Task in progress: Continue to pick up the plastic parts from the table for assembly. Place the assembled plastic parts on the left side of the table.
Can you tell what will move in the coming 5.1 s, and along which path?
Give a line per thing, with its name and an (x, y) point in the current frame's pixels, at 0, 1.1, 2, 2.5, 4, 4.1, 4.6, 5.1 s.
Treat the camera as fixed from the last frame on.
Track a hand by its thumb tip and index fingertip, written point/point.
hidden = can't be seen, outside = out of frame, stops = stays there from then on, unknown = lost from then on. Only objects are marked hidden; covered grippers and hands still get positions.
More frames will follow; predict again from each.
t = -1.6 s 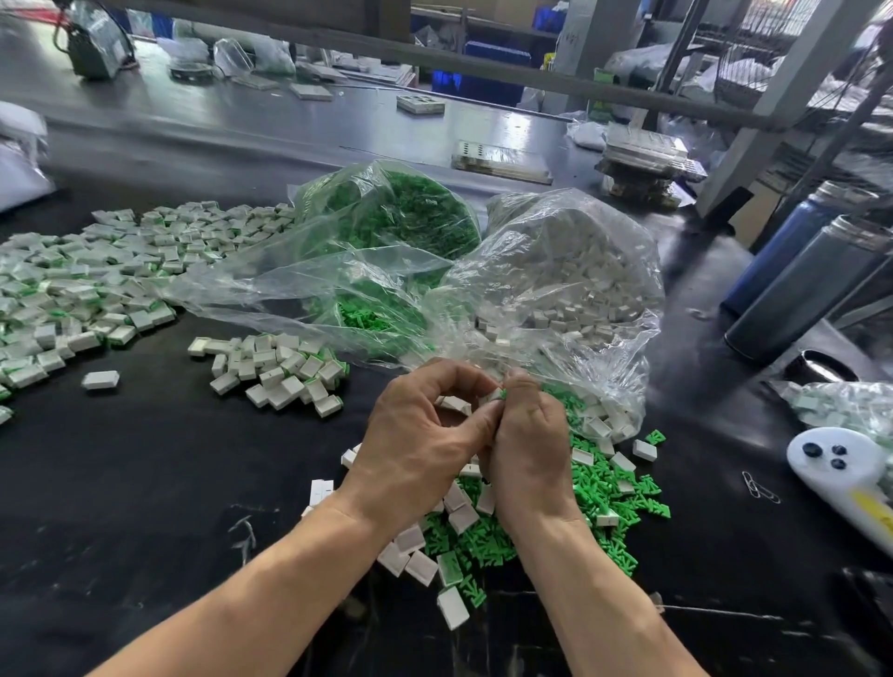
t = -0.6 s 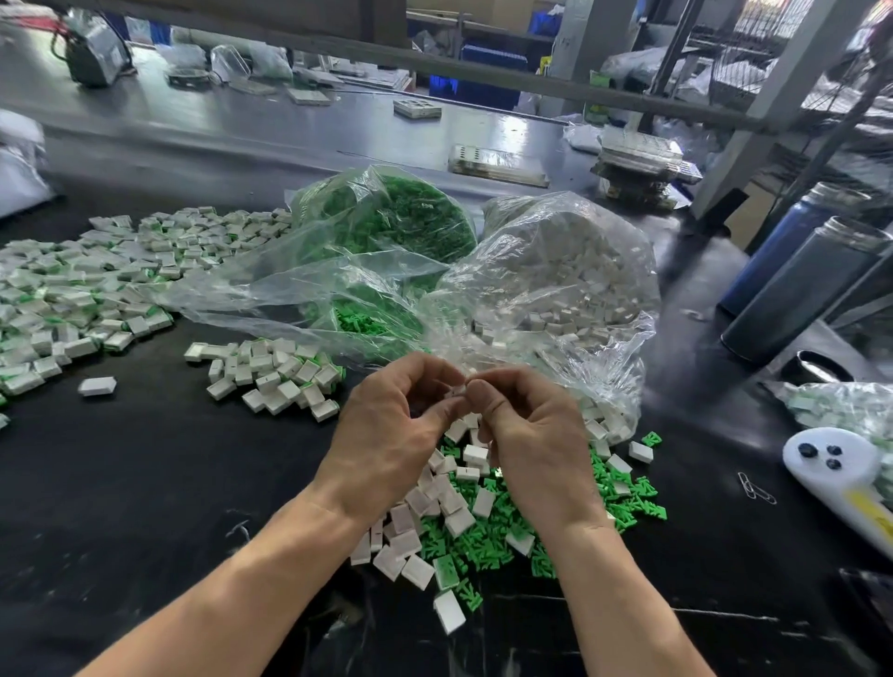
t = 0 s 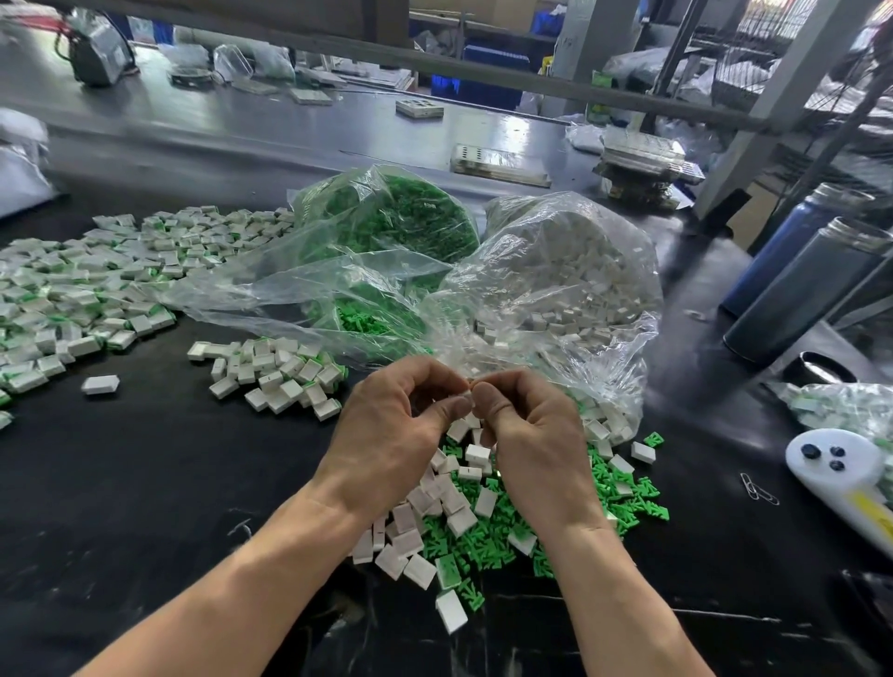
white plastic housing: hidden hidden hidden (458, 381) (455, 372) (457, 375) (458, 383) (455, 400)
green plastic clip: hidden hidden hidden (467, 376) (469, 372) (468, 375) (466, 380) (462, 401)
left hand: (470, 399)/(467, 390) (421, 405)/(422, 400) (455, 415)/(450, 413) (465, 388)/(456, 383) (454, 369)/(448, 364) (455, 373)/(447, 368) (462, 391)/(457, 376) (452, 409)/(456, 396)
right hand: (479, 386)/(471, 389) (474, 412)/(480, 409) (480, 397)/(480, 391) (472, 380)/(472, 381) (470, 384)/(477, 375) (467, 388)/(474, 380) (474, 385)/(471, 382) (464, 409)/(461, 405)

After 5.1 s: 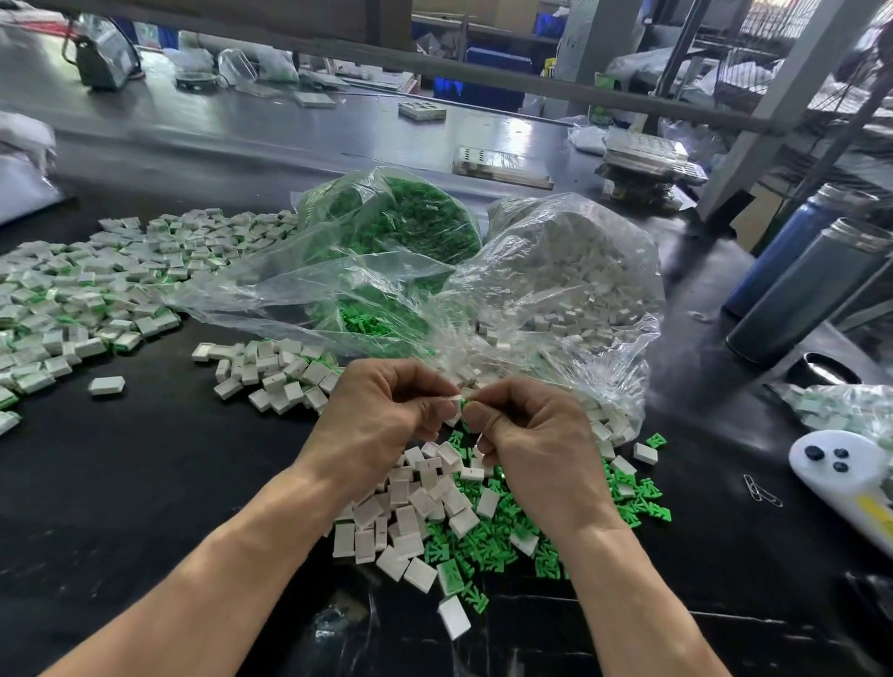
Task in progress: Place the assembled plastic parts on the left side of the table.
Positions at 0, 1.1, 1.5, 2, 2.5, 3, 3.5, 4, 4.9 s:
white plastic housing: (456, 401) (469, 384) (495, 404) (500, 401) (496, 403) (493, 402) (463, 373) hidden hidden
green plastic clip: (463, 402) (482, 384) (509, 406) (513, 401) (508, 401) (489, 386) (470, 372) hidden hidden
left hand: (454, 410)/(458, 398) (472, 390)/(468, 378) (500, 414)/(500, 402) (504, 411)/(500, 401) (501, 413)/(502, 406) (502, 407)/(499, 404) (470, 381)/(463, 373) (425, 392)/(423, 378) (427, 403)/(430, 393)
right hand: (466, 410)/(463, 406) (529, 348)/(469, 396) (516, 370)/(460, 386) (516, 374)/(472, 397) (512, 373)/(458, 394) (509, 371)/(444, 381) (484, 370)/(474, 381) (489, 376)/(482, 395) (499, 379)/(495, 406)

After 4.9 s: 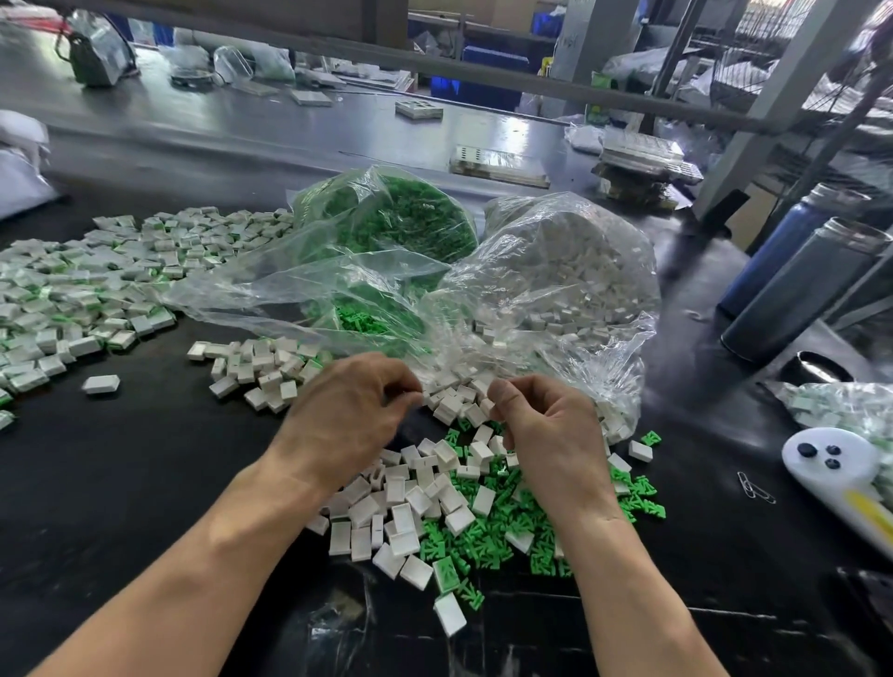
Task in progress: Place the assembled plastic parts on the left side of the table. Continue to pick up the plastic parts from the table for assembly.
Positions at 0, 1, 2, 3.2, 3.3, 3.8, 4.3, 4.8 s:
white plastic housing: hidden hidden hidden (451, 359) (450, 360) (453, 366) (450, 378) (448, 401)
green plastic clip: hidden hidden (460, 381) (474, 361) (470, 363) (467, 365) (459, 389) (461, 388)
left hand: (423, 401)/(426, 391) (473, 424)/(449, 425) (454, 379)/(446, 374) (453, 368)/(449, 354) (450, 366)/(449, 352) (443, 370)/(454, 366) (451, 387)/(450, 373) (445, 407)/(453, 397)
right hand: (495, 377)/(491, 404) (469, 403)/(474, 391) (456, 388)/(466, 377) (484, 371)/(478, 372) (481, 372)/(476, 373) (475, 375)/(472, 377) (461, 396)/(460, 397) (455, 413)/(456, 419)

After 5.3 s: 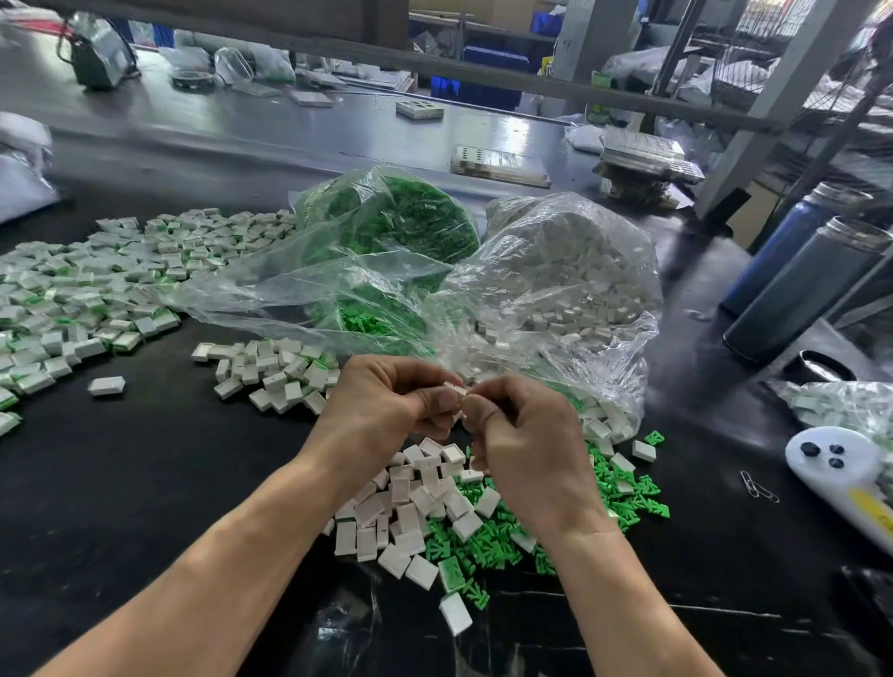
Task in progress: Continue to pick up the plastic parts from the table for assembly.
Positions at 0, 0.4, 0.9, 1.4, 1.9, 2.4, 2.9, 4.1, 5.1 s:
white plastic housing: (455, 389) (453, 381) (476, 392) (498, 403) (499, 400) (496, 399) (462, 372) (461, 397) (457, 388)
green plastic clip: (466, 387) (467, 386) (491, 393) hidden hidden hidden (470, 372) hidden hidden
left hand: (452, 398)/(463, 393) (457, 392)/(457, 378) (480, 399)/(475, 390) (506, 412)/(504, 399) (506, 409)/(504, 399) (504, 407)/(505, 396) (473, 379)/(469, 378) (457, 405)/(466, 397) (453, 398)/(460, 385)
right hand: (470, 400)/(463, 406) (477, 390)/(468, 389) (512, 351)/(449, 405) (515, 368)/(460, 389) (511, 367)/(464, 400) (510, 363)/(459, 389) (481, 376)/(472, 375) (469, 409)/(470, 399) (469, 399)/(468, 389)

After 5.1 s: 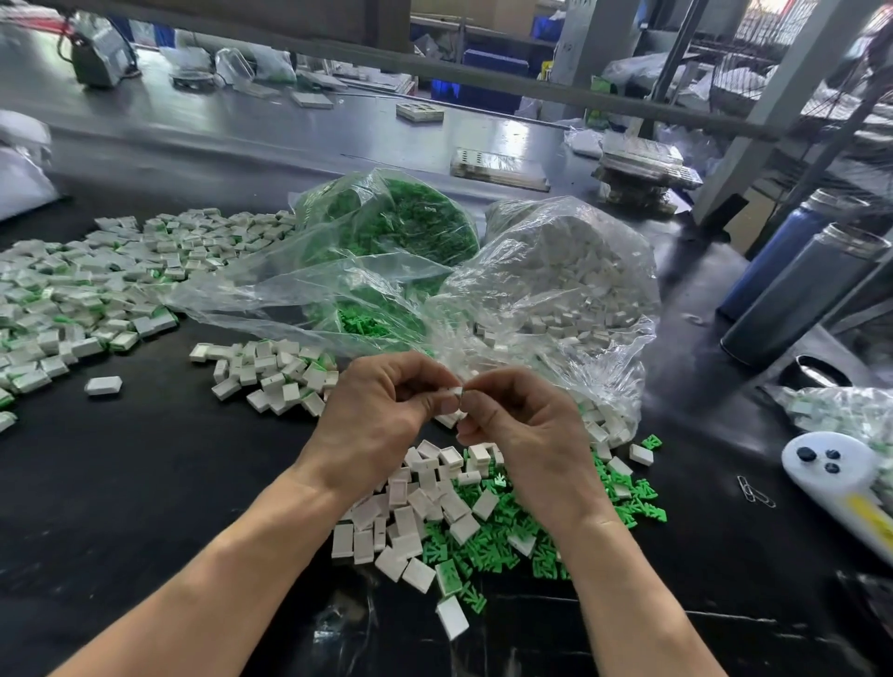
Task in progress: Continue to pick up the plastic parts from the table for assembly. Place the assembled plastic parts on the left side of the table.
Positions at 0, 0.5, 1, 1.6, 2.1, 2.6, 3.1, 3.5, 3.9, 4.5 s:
left hand: (452, 401)/(458, 388) (469, 411)/(465, 395) (354, 363)/(344, 356) (448, 412)/(433, 413) (464, 406)/(440, 406) (461, 414)/(455, 403) (450, 411)/(459, 395) (455, 396)/(468, 365) (456, 388)/(462, 344) (459, 395)/(465, 353)
right hand: (467, 402)/(467, 392) (484, 389)/(475, 398) (497, 389)/(493, 399) (475, 410)/(484, 418) (462, 409)/(480, 415) (506, 373)/(504, 379) (494, 379)/(493, 379) (492, 387)/(478, 367) (478, 381)/(482, 375) (477, 391)/(475, 370)

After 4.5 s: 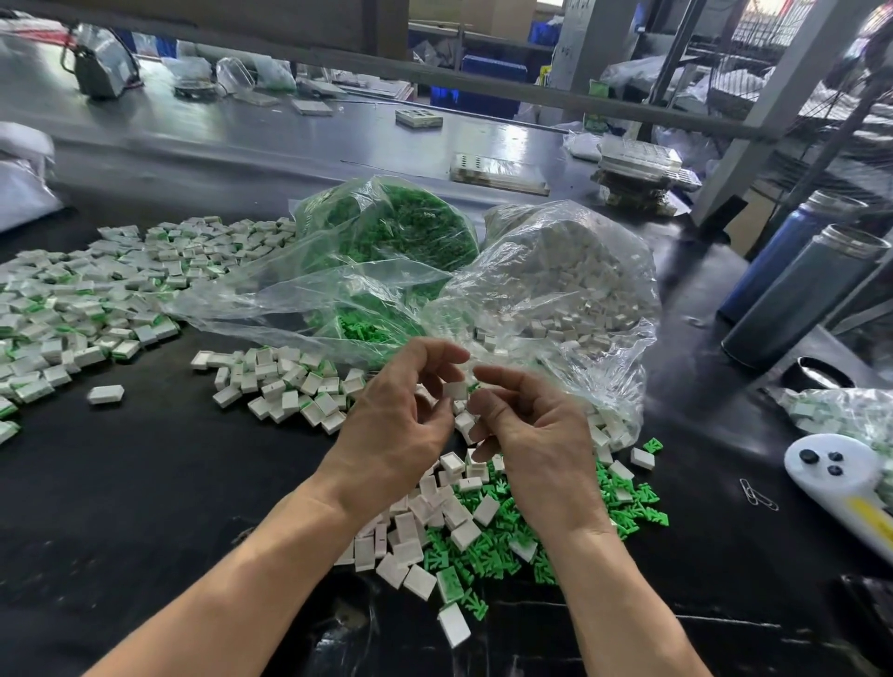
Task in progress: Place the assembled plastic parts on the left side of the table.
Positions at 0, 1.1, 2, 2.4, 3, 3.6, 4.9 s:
white plastic housing: (455, 391) (462, 394) (464, 388) (463, 392) (454, 402) (458, 394) (489, 414)
green plastic clip: hidden (478, 391) (474, 384) (468, 392) (460, 403) (466, 391) hidden
left hand: (459, 400)/(465, 358) (462, 406)/(473, 363) (467, 397)/(469, 390) (460, 399)/(466, 394) (440, 410)/(456, 398) (447, 401)/(457, 394) (493, 426)/(501, 414)
right hand: (477, 396)/(475, 375) (483, 390)/(478, 396) (480, 385)/(482, 388) (469, 391)/(475, 391) (462, 411)/(462, 405) (469, 400)/(467, 396) (516, 384)/(450, 394)

